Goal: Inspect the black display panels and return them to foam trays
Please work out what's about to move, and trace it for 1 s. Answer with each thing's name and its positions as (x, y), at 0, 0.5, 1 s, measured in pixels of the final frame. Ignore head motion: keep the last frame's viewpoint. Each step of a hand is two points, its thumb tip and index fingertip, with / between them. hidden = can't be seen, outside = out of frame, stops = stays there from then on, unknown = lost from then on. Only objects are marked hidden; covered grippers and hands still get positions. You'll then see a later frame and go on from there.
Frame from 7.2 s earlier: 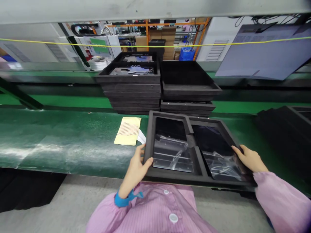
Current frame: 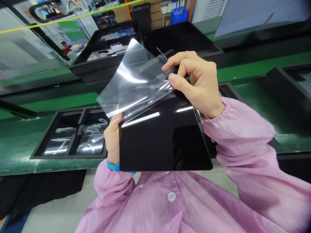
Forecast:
black display panel with silver back: (163, 133) (175, 128) (62, 101)
clear protective film: (136, 84) (144, 80) hidden
right hand: (170, 75)/(180, 89) (178, 76)/(186, 87) (163, 108)/(162, 108)

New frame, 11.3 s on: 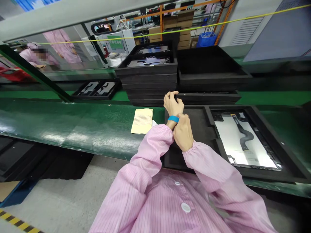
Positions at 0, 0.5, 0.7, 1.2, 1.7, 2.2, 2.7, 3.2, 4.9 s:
black display panel with silver back: (244, 139) (244, 139) (244, 139) (244, 139) (244, 139) (244, 139) (237, 142) (241, 139) (197, 127)
clear protective film: hidden hidden hidden hidden hidden hidden hidden (241, 143) (191, 154)
left hand: (178, 101)/(179, 94) (173, 103)/(175, 97) (172, 103)/(174, 97) (175, 103)/(177, 98) (181, 109)/(183, 104) (179, 118)/(187, 117) (193, 142)/(198, 141) (192, 123)/(201, 123) (176, 132)/(170, 115)
right hand: (177, 124)/(175, 116) (172, 124)/(173, 124) (172, 123)/(172, 122) (171, 123)/(171, 120) (175, 132)/(173, 133) (185, 135)/(188, 134) (213, 113)/(218, 113) (216, 179)/(216, 173) (226, 165)/(210, 152)

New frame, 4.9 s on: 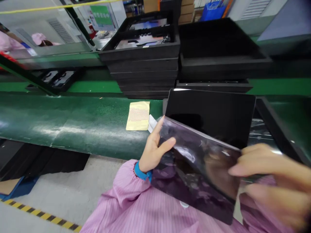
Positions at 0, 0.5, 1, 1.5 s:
black display panel with silver back: (207, 136) (208, 149) (217, 160) (230, 158)
clear protective film: (197, 168) (180, 154) (185, 84) (201, 89)
left hand: (177, 137)/(169, 113) (158, 142)/(156, 121) (154, 113)/(156, 100) (161, 109)/(165, 93)
right hand: (243, 187)/(223, 172) outside/(206, 215) (237, 94)/(253, 117) (250, 84)/(255, 106)

